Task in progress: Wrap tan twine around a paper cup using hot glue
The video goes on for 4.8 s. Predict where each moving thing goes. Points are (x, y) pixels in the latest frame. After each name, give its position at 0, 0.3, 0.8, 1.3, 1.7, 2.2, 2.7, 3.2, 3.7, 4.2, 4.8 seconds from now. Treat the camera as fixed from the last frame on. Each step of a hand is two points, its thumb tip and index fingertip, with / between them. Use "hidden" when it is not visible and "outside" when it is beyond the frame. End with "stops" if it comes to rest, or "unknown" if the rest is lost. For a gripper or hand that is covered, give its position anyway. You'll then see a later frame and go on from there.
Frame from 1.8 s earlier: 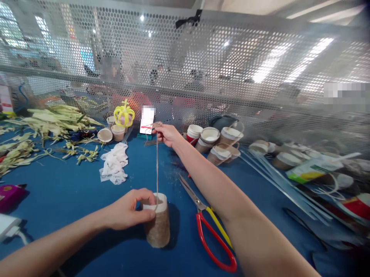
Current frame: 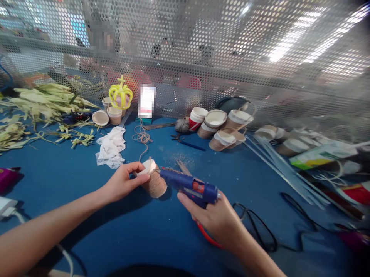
blue hot glue gun: (190, 187) (186, 190) (182, 195) (182, 194) (188, 188) (188, 189) (189, 186) (188, 187) (187, 189) (183, 191) (181, 192)
left hand: (150, 175)/(146, 180) (150, 176)/(148, 180) (150, 179)/(147, 180) (150, 180)/(152, 173) (149, 180)/(152, 170) stops
right hand: (179, 193)/(180, 197) (176, 197)/(181, 201) (175, 198)/(184, 207) (176, 198)/(182, 205) (179, 194)/(185, 202) (180, 193)/(178, 197) (180, 192)/(179, 199) (180, 193)/(179, 199) (179, 195)/(179, 200) (175, 199)/(175, 200) (175, 198)/(173, 198)

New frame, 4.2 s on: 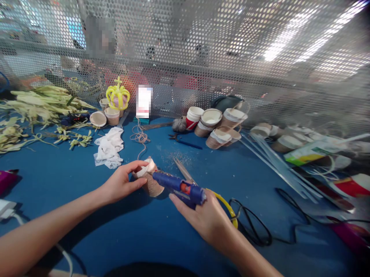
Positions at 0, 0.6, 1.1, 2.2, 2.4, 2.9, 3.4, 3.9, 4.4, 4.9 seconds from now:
blue hot glue gun: (180, 188) (178, 189) (186, 181) (186, 182) (186, 182) (185, 185) (183, 186) (186, 181) (200, 157) (191, 152)
left hand: (146, 179)/(150, 166) (145, 179)/(150, 167) (145, 180)/(149, 167) (145, 180)/(149, 167) (144, 181)/(149, 167) (144, 180)/(149, 167) (144, 180)/(150, 166) (144, 180)/(150, 166) (144, 181)/(150, 170) (143, 182)/(151, 175)
right hand: (172, 196)/(172, 197) (172, 195)/(170, 195) (176, 188)/(184, 200) (177, 191)/(177, 194) (176, 191)/(176, 192) (176, 193)/(179, 199) (175, 195)/(180, 202) (176, 192)/(184, 201) (192, 162)/(197, 168) (190, 152)/(190, 150)

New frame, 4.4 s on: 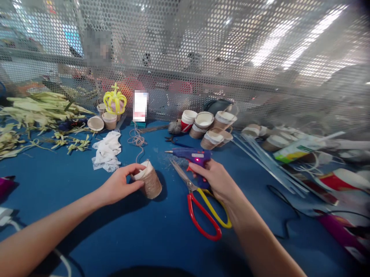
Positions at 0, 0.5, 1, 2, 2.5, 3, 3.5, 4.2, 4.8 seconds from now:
twine-wrapped paper cup: (149, 181) (149, 182) (148, 195) (144, 195) (144, 197) (143, 197) (143, 195) (143, 199) (146, 191)
blue hot glue gun: (194, 158) (186, 153) stops
tan twine strand: (138, 140) (138, 140) (139, 144) (143, 150) stops
left hand: (142, 182)/(148, 171) (141, 183)/(148, 176) (141, 191)/(148, 185) (140, 188)/(145, 182) (139, 189)/(143, 183) (139, 189)/(143, 182) (139, 189)/(142, 183) (138, 190)/(143, 183) (137, 178)/(142, 168)
right hand: (188, 163)/(192, 168) (186, 153)/(186, 151) (152, 167)/(152, 172) (158, 178)/(162, 183) (159, 177)/(163, 183) (159, 178)/(163, 184) (160, 179)/(164, 186) (158, 180)/(160, 186) (158, 180)/(159, 183)

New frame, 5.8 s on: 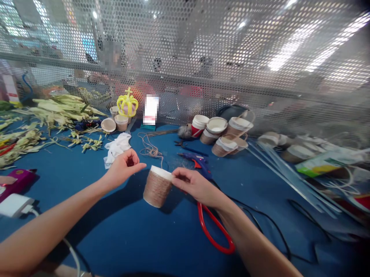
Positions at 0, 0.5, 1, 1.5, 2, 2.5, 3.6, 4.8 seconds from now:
twine-wrapped paper cup: (158, 187) (158, 186) (157, 187) (155, 191) (153, 192) (155, 198) (156, 207) (156, 193)
blue hot glue gun: (199, 161) (199, 161) (199, 161) (199, 161) (199, 161) (199, 161) hidden (202, 154)
tan twine strand: (152, 150) (152, 150) (152, 150) (152, 151) (152, 150) (153, 152) (157, 136) (154, 146)
left hand: (144, 165)/(136, 165) (143, 165)/(138, 171) (147, 167)/(146, 170) (161, 199)/(162, 179) (157, 192)/(152, 195) (155, 193)/(152, 193) (155, 195)/(147, 197) (152, 186)/(145, 190)
right hand: (171, 180)/(173, 184) (172, 180)/(173, 183) (170, 181)/(171, 185) (165, 186)/(166, 191) (161, 186)/(157, 187) (162, 187)/(159, 186) (153, 132)/(151, 129) (202, 165)/(204, 158)

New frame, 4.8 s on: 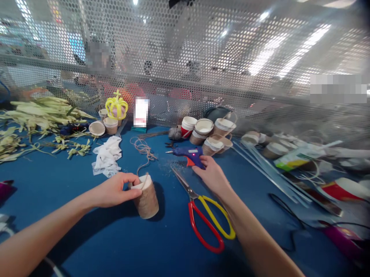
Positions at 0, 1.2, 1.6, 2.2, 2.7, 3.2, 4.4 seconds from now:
twine-wrapped paper cup: (146, 197) (147, 190) stops
blue hot glue gun: (191, 155) (179, 196) (179, 197) (181, 194) (179, 196) (179, 193) (180, 190)
left hand: (141, 190)/(135, 195) (144, 189)/(144, 190) (142, 190)/(143, 191) (141, 189)/(142, 190) (141, 190)/(142, 192) (140, 190)/(149, 180) (140, 190)/(147, 176)
right hand: (191, 166)/(193, 159) (170, 204)/(172, 203) (170, 205)/(172, 205) (173, 203)/(176, 208) (172, 202)/(172, 205) (171, 202)/(173, 206) (174, 200)/(181, 210)

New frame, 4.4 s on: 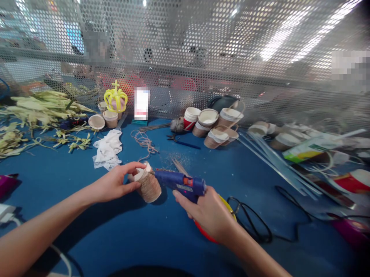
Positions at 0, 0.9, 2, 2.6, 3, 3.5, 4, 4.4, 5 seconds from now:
blue hot glue gun: (182, 183) (183, 179) (178, 187) (177, 189) (181, 180) (180, 184) (177, 186) (181, 177) (197, 150)
right hand: (175, 192)/(182, 202) (176, 187)/(184, 202) (170, 195)/(177, 205) (171, 198)/(176, 201) (176, 188)/(179, 197) (173, 192)/(179, 198) (170, 195)/(174, 202) (174, 184)/(180, 196) (193, 154)/(192, 160)

